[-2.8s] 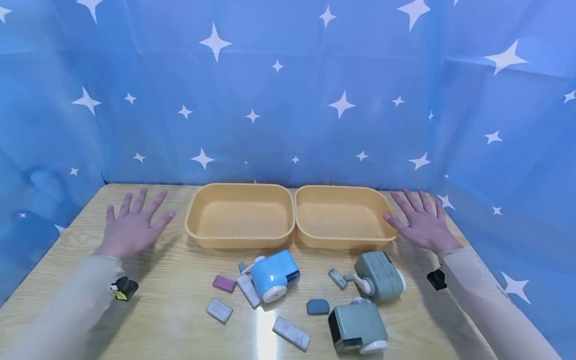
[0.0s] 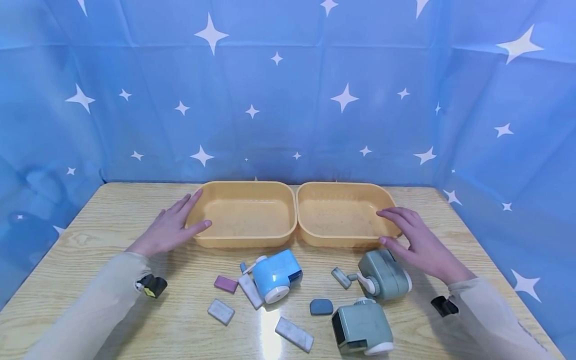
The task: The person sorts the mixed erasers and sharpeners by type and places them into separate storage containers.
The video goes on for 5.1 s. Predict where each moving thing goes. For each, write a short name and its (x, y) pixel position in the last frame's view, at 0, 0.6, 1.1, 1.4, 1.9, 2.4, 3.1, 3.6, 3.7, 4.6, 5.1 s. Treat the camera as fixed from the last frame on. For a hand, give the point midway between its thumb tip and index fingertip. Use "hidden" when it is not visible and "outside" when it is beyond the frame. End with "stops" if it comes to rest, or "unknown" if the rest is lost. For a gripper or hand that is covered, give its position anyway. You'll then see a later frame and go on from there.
gray-green crank pencil sharpener: (384, 275) (384, 275) (384, 275) (384, 275) (383, 274) (384, 275) (394, 270) (388, 265) (387, 262) (369, 241) (362, 229)
right hand: (387, 227) (388, 239) (391, 258) (390, 263) (392, 270) (392, 274) (402, 268) (395, 262) (393, 259) (375, 239) (369, 227)

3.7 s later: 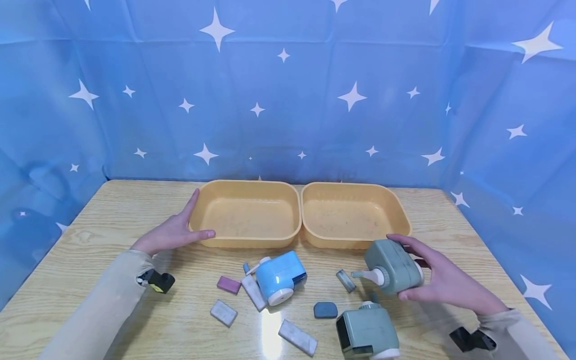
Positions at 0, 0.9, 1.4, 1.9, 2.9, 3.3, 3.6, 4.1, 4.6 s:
gray-green crank pencil sharpener: (393, 266) (375, 244) (369, 231) (362, 220) (342, 206) (336, 209) (332, 213) stops
right hand: (400, 263) (383, 243) (376, 229) (368, 219) (348, 205) (342, 210) (339, 213) stops

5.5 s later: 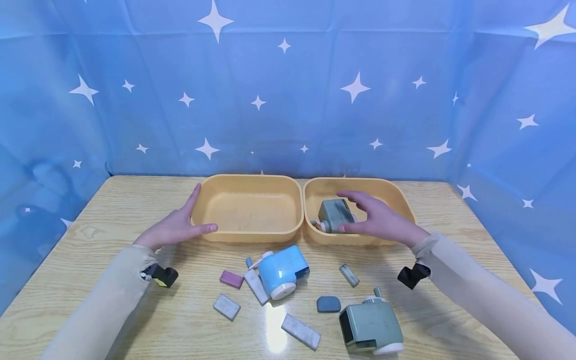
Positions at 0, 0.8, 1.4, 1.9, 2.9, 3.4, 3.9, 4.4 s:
gray-green pencil sharpener with dark drawer: (371, 326) (371, 326) (371, 326) (371, 326) (372, 328) (371, 323) (373, 310) (373, 299)
right hand: (345, 210) (360, 239) (370, 292) (370, 315) (372, 327) (374, 324) (378, 311) (379, 297)

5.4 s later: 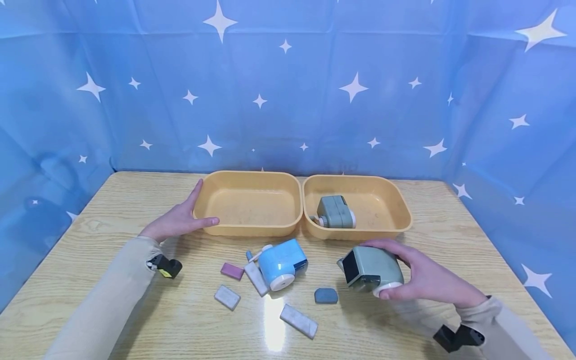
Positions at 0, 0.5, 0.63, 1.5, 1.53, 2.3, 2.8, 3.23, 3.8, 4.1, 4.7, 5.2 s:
gray-green pencil sharpener with dark drawer: (373, 269) (376, 255) (378, 251) (378, 230) (378, 228) (380, 218) (378, 215) (378, 211) (377, 207) (375, 206) (373, 212) (373, 213)
right hand: (379, 269) (382, 254) (383, 250) (384, 229) (384, 229) (387, 218) (386, 213) (385, 208) (382, 204) (379, 206) (379, 212) (379, 213)

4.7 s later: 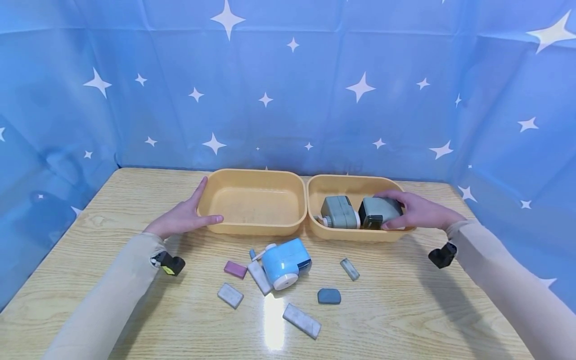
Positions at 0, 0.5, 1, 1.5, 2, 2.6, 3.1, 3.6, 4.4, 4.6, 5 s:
right hand: (384, 213) (384, 214) (383, 210) (379, 206) (371, 209) (366, 217) (357, 227) (349, 238) (333, 251) (327, 251) (314, 252)

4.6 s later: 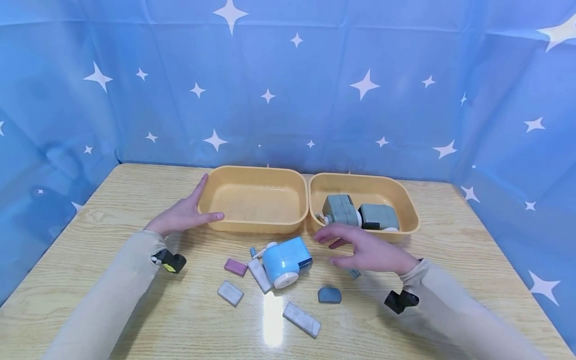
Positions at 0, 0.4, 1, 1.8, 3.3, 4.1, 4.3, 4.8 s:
blue crank pencil sharpener: (287, 261) (287, 261) (287, 261) (287, 262) (302, 259) (314, 253) (317, 251) (323, 246)
right hand: (328, 250) (316, 251) (309, 252) (303, 253) (319, 255) (332, 249) (335, 248) (341, 243)

